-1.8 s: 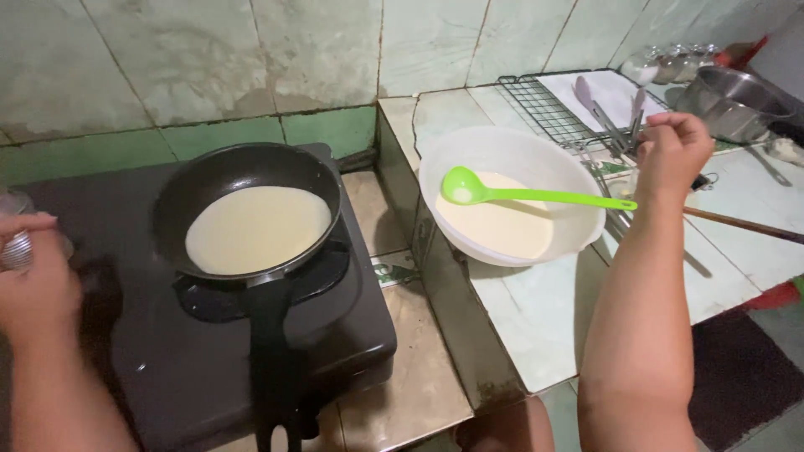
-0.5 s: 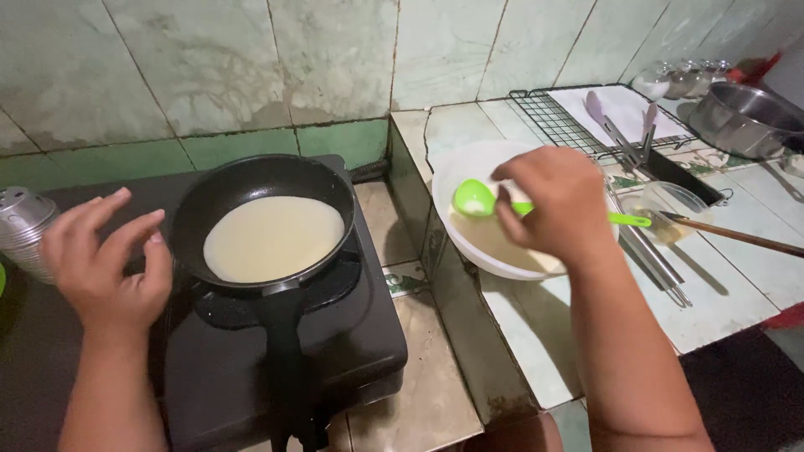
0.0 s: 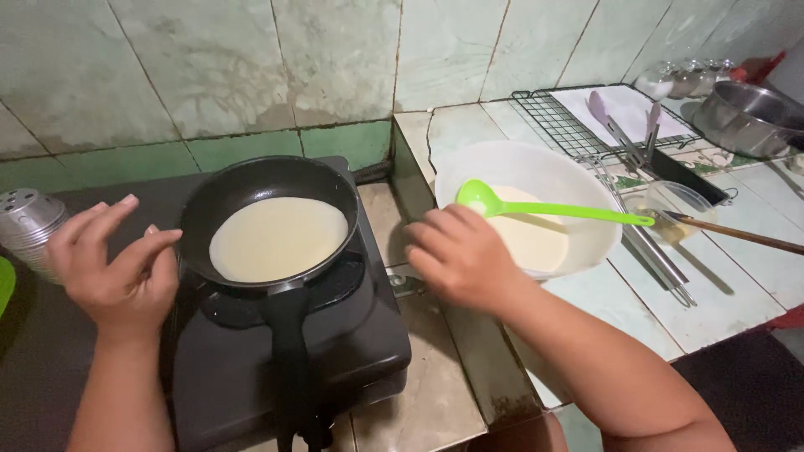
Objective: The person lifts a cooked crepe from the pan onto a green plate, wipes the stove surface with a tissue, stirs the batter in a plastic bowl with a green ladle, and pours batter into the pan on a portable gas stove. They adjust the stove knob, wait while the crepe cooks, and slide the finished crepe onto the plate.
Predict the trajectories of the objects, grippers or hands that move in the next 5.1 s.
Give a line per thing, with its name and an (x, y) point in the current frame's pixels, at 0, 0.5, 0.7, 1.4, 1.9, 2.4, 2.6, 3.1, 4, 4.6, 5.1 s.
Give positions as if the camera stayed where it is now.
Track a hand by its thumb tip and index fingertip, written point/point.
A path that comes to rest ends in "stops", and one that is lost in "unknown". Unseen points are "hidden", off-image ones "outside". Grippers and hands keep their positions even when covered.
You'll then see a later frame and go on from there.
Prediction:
green plastic ladle: (543, 208) (543, 208) (543, 208) (543, 208) (543, 208) (543, 208) (543, 208) (543, 208) (543, 208) (543, 208) (571, 194)
left hand: (151, 235)/(172, 239) (154, 249)/(150, 229) (126, 272)/(141, 212) (112, 286)/(38, 196) (105, 294)/(28, 204) (99, 287)/(22, 201) (106, 285)/(28, 199) (111, 276)/(31, 187) (104, 280)/(34, 189) (123, 273)/(60, 189) outside/(113, 411)
right hand: (425, 260)/(421, 246) (419, 244)/(417, 234) (419, 242)/(419, 236) (420, 242)/(419, 237) (422, 236)/(424, 232) (419, 237)/(424, 229) (422, 239)/(425, 231) (422, 239)/(424, 231) (424, 237)/(425, 230) (545, 202)/(546, 182) (579, 214)/(585, 185)

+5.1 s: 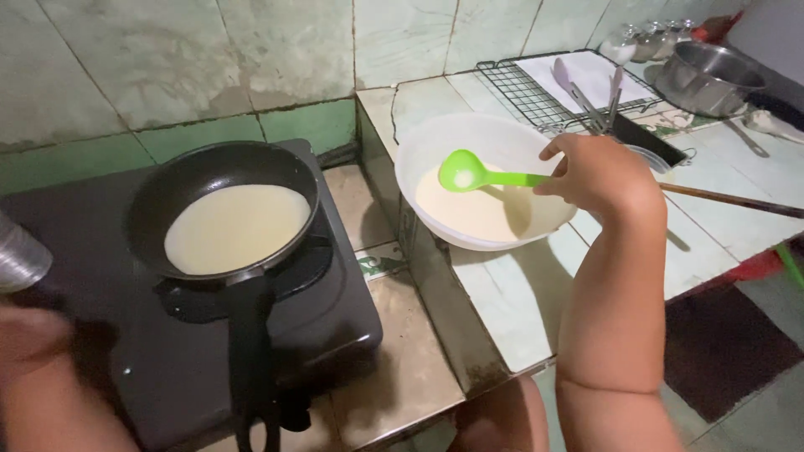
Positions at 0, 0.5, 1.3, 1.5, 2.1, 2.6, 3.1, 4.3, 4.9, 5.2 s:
green plastic ladle: (518, 180) (538, 162) (572, 144) (554, 141) (574, 171) (528, 148) (558, 167) (525, 142) (541, 177) (554, 153)
left hand: outside/(66, 434) (428, 425)/(425, 411) (490, 270)/(417, 199) (491, 262)/(436, 204) (489, 259)/(437, 206) (487, 259)/(436, 206) (485, 262)/(433, 211) (484, 262)/(427, 222) stops
right hand: (543, 195)/(548, 165) (561, 143)/(550, 124) (587, 77)/(569, 98) (576, 84)/(554, 101) (630, 81)/(606, 102) (554, 97)/(558, 100) (583, 90)/(595, 84) (541, 100)/(548, 95) (578, 112)/(580, 113) (584, 115)/(615, 100)

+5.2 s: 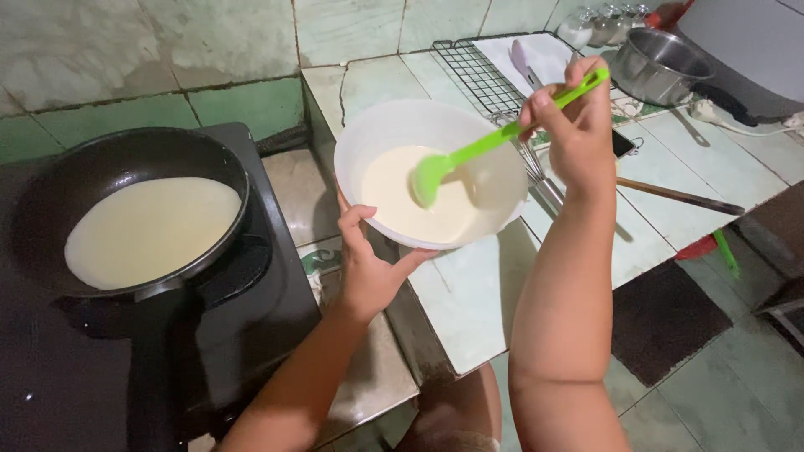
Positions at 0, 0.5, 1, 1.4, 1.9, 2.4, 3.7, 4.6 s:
green plastic ladle: (492, 141) (442, 135) (504, 137) (475, 138) (432, 143) (404, 156) (432, 143) (427, 149)
left hand: (432, 250)/(372, 210) (432, 249)/(374, 210) (431, 249)/(373, 210) (433, 248)/(374, 210) (430, 247)/(372, 210) (410, 236)/(364, 196) (421, 250)/(374, 208) (391, 227)/(362, 195)
right hand: (534, 98)/(565, 83) (467, 115)/(496, 102) (525, 100)/(563, 88) (493, 82)/(519, 74) (413, 113)/(440, 106) (405, 138)/(430, 119) (435, 132)/(452, 112) (440, 135)/(455, 122)

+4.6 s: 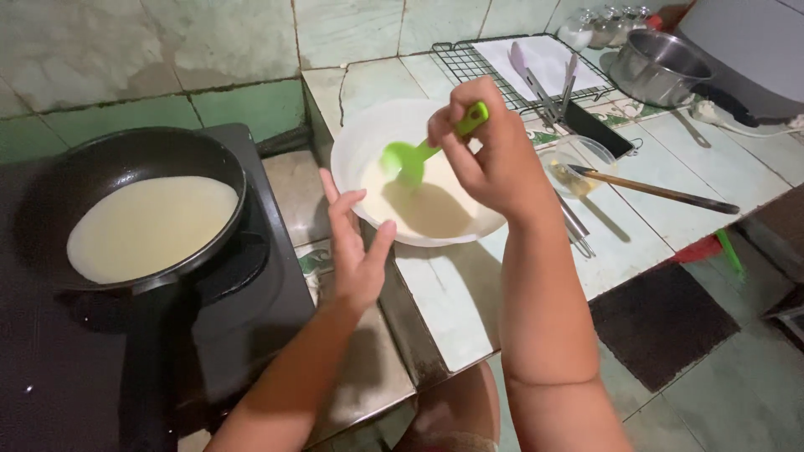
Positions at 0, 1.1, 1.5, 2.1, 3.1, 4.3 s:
green plastic ladle: (428, 147) (439, 135) (436, 142) (406, 142) (433, 137) (434, 132)
left hand: (394, 226)/(364, 194) (404, 231)/(340, 179) (396, 225)/(326, 175) (380, 220)/(354, 196) (405, 220)/(334, 192) (411, 218)/(340, 187)
right hand: (441, 133)/(456, 119) (438, 119)/(453, 99) (413, 132)/(433, 132) (394, 141)/(414, 145) (424, 109)/(440, 126) (437, 101)/(441, 118)

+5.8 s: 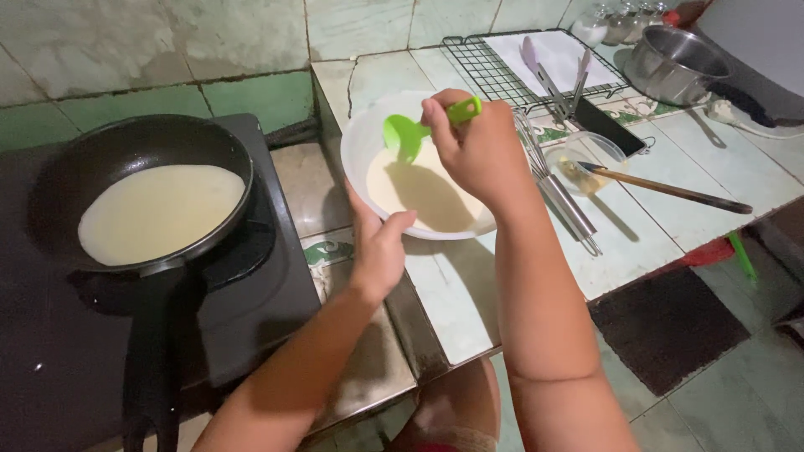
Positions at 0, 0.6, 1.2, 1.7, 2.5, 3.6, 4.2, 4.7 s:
green plastic ladle: (423, 128) (459, 136) (423, 141) (457, 131) (438, 163) (475, 128) (428, 141) (473, 153)
left hand: (407, 212)/(357, 165) (396, 203)/(346, 169) (400, 212)/(362, 159) (410, 218)/(347, 177) (368, 200)/(347, 152) (394, 212)/(328, 170) (414, 217)/(369, 191) (431, 238)/(367, 190)
right hand: (429, 104)/(433, 112) (466, 108)/(463, 124) (431, 116)/(433, 129) (463, 100)/(463, 124) (448, 138)/(444, 151) (489, 92)/(483, 118) (441, 105)/(439, 123) (487, 93)/(482, 135)

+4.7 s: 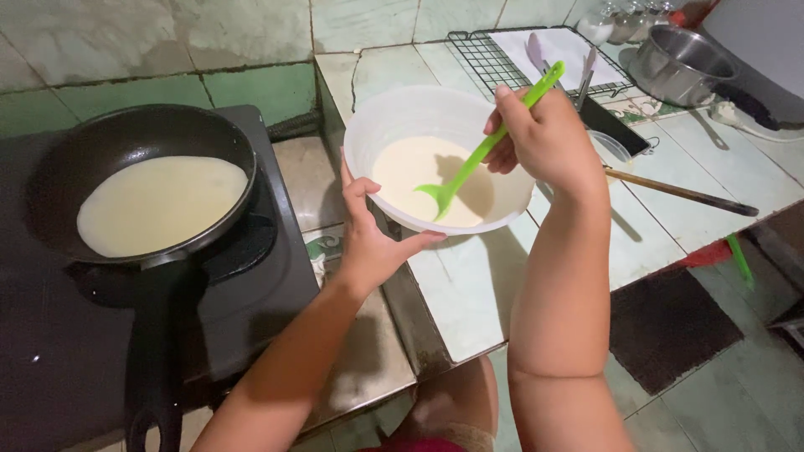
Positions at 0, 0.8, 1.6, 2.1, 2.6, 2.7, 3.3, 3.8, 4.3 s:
green plastic ladle: (484, 148) (492, 123) (506, 151) (477, 124) (500, 134) (509, 141) (471, 131) (510, 101) (474, 130)
right hand: (499, 86)/(492, 130) (513, 69)/(501, 109) (514, 100)/(511, 135) (492, 86)/(490, 113) (504, 109)/(499, 119) (511, 106)/(507, 120) (493, 81)/(482, 110) (552, 62)/(534, 74) (470, 79)/(478, 107)

